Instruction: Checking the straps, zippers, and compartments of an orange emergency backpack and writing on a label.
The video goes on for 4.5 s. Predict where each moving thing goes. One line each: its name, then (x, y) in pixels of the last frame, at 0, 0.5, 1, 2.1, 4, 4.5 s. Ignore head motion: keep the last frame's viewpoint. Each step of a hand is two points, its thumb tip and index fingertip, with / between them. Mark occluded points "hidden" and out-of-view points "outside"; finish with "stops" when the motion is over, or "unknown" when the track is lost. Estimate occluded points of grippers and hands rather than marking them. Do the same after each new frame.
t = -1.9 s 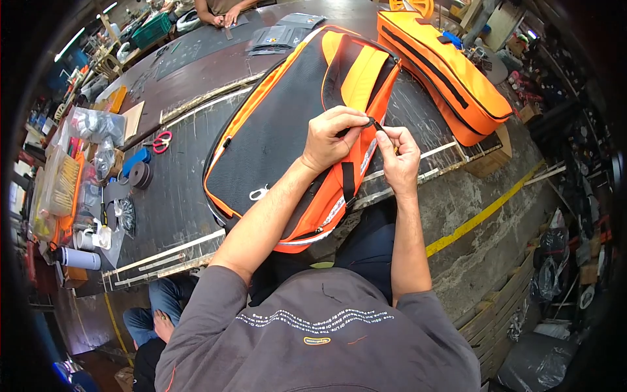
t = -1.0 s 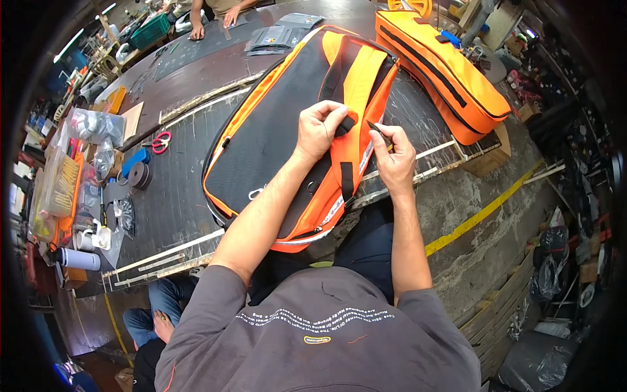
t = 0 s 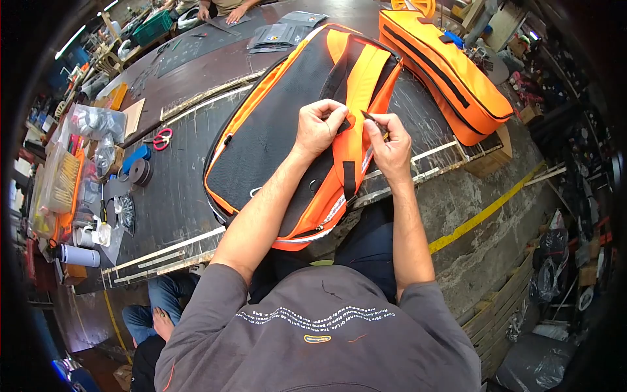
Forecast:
small thread snips: (376, 123) (367, 98) (370, 102) (369, 125) (354, 119) (347, 131)
left hand: (345, 108)/(348, 112) (311, 90)/(308, 80) (337, 131)/(341, 128) (346, 126)/(346, 128) (319, 119)/(319, 132) (294, 126)/(298, 138)
right hand: (366, 121)/(371, 116) (352, 96)/(350, 107) (362, 103)/(360, 105) (360, 129)/(364, 123) (345, 124)/(346, 119) (324, 141)/(326, 114)

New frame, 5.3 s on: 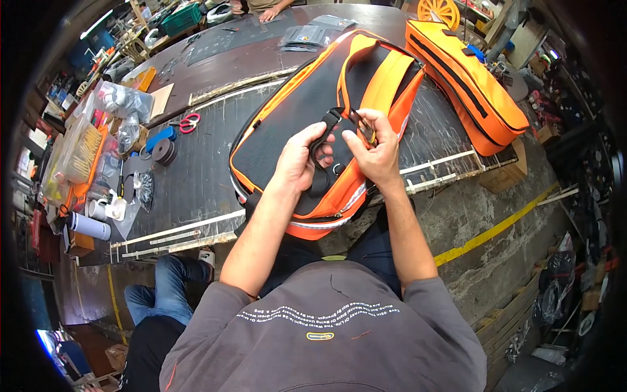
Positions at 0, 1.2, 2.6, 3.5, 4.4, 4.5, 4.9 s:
small thread snips: (365, 128) (373, 152) (371, 134) (385, 139) (402, 137) stops
left hand: (319, 124)/(328, 127) (339, 131)/(344, 133) (333, 128)/(337, 150) (349, 152)/(344, 136) (352, 133)/(344, 140) (350, 133)/(341, 139) (351, 128)/(341, 139)
right hand: (346, 132)/(355, 112) (361, 150)/(365, 143) (349, 141)/(357, 139) (360, 147)/(377, 142) (369, 148)/(389, 144) (368, 149)/(388, 145) (365, 151)/(385, 149)

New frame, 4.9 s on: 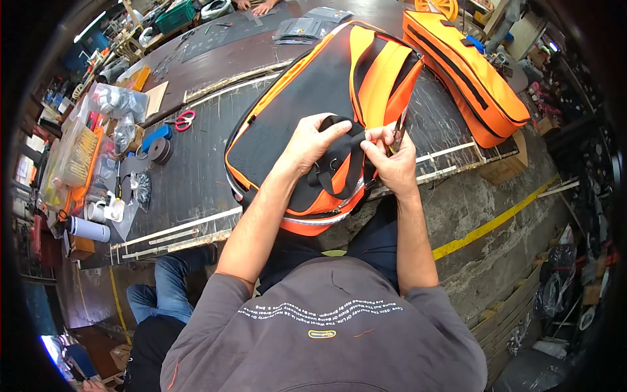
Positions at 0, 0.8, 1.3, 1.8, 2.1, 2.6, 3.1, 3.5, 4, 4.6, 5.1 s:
small thread snips: (398, 134) (384, 121) (370, 125) (367, 125) (373, 122) (375, 123) (384, 108) (373, 119) (360, 132) (363, 135) (368, 139)
left hand: (348, 121)/(338, 133) (353, 112)/(337, 126) (355, 116)/(336, 127) (350, 116)/(333, 129) (352, 119)/(330, 130) (346, 113)/(329, 123) (342, 118)/(335, 129) (334, 150)/(344, 139) (324, 161)/(334, 155) (336, 146)/(331, 139) (350, 147)/(346, 131)
right hand: (363, 145)/(384, 142) (380, 133)/(384, 115) (371, 133)/(374, 121) (367, 134)/(371, 120) (367, 134)/(373, 123) (364, 136)/(371, 116) (368, 115)/(365, 121) (362, 123)/(358, 129) (348, 132)/(342, 137) (348, 131)/(350, 130) (351, 140)/(347, 135)

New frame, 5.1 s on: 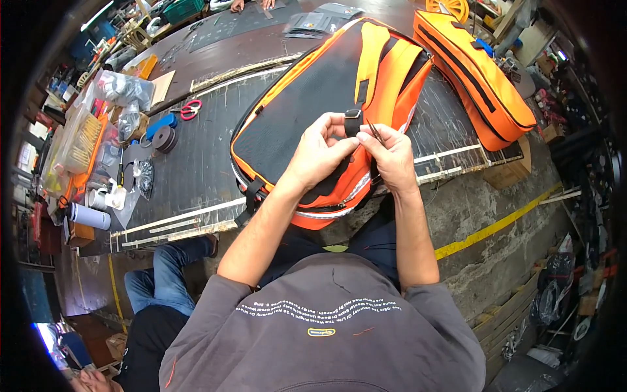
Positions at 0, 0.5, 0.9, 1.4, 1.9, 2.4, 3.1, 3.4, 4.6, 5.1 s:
small thread snips: (376, 134) (380, 133) (382, 138) (382, 139) (385, 139) (385, 132) (384, 137) (383, 138) (379, 142) (384, 122)
left hand: (359, 142)/(354, 125) (350, 119)/(354, 124) (349, 120)/(352, 126) (348, 123)/(351, 129) (345, 119)/(348, 129) (341, 118)/(338, 137) (362, 109)/(353, 113) (363, 110)/(354, 114) (350, 107)/(349, 106) (287, 135)/(283, 111)
right hand: (360, 135)/(356, 129) (366, 132)/(366, 128) (370, 131)/(375, 129) (368, 133)/(370, 133) (371, 132)/(374, 131) (368, 134)/(372, 134) (366, 137)/(367, 133) (399, 117)/(393, 121) (361, 142)/(367, 127) (373, 128)/(360, 126)

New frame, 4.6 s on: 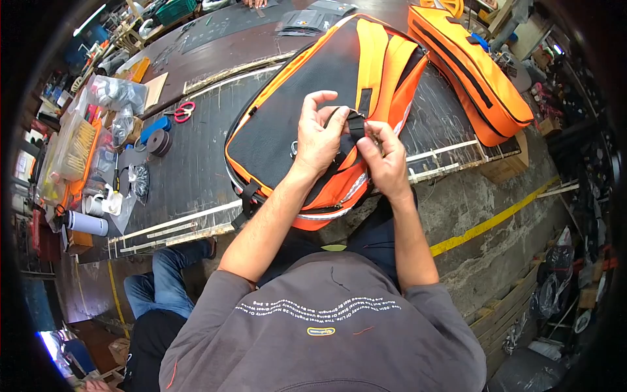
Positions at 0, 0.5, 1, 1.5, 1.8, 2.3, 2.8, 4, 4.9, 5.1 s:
orange and black emergency backpack: (324, 118) (326, 117) (322, 120) (319, 121) (317, 122) (329, 122) (330, 120) (327, 130) (335, 127) (334, 127)
small thread snips: (375, 141) (380, 121) hidden hidden hidden hidden hidden hidden hidden hidden
left hand: (345, 106)/(344, 105) (282, 136)/(276, 111) (194, 139)/(192, 130) (285, 134)/(284, 101) (345, 200)/(349, 158) (240, 131)/(220, 112) (232, 119)/(233, 119) (225, 145)/(225, 139) (264, 179)/(262, 166) (266, 183)/(263, 179)
right hand: (357, 142)/(363, 126) (369, 127)/(356, 125) (405, 88)/(395, 83) (344, 134)/(323, 128) (366, 154)/(384, 160) (382, 131)/(399, 125) (299, 166)/(282, 158) (363, 201)/(373, 213) (373, 190)/(375, 189) (376, 171)/(376, 172)

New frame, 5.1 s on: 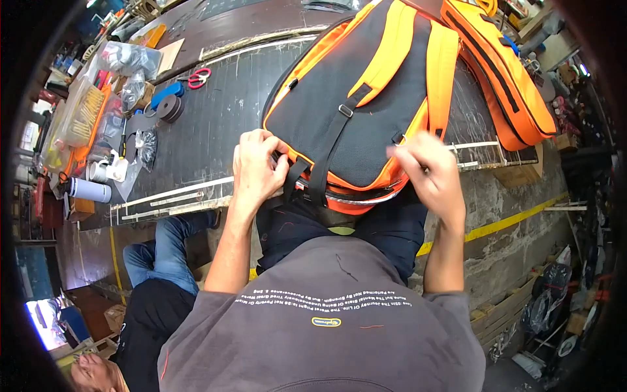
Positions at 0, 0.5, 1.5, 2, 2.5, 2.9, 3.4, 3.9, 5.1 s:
orange and black emergency backpack: (359, 106) (357, 109) (353, 106) (375, 118) (394, 110) (408, 61) (389, 61) (363, 49) (368, 48)
small thread snips: hidden hidden hidden hidden hidden (407, 174) (389, 101) hidden hidden
left hand: (281, 157)/(278, 152) (288, 166)/(284, 159) (237, 150)/(235, 140) (270, 152)/(269, 140) (313, 126)/(325, 111) (369, 89)/(377, 42) (301, 43)/(311, 30) (311, 107)/(287, 79) (304, 91)/(301, 89)
right hand: (401, 158)/(401, 160) (398, 216)/(371, 219) (360, 191)/(361, 167) (434, 180)/(450, 163) (468, 200)/(456, 181) (399, 159)/(402, 154) (363, 84)/(371, 71) (335, 102)/(345, 103) (332, 99)/(343, 82)

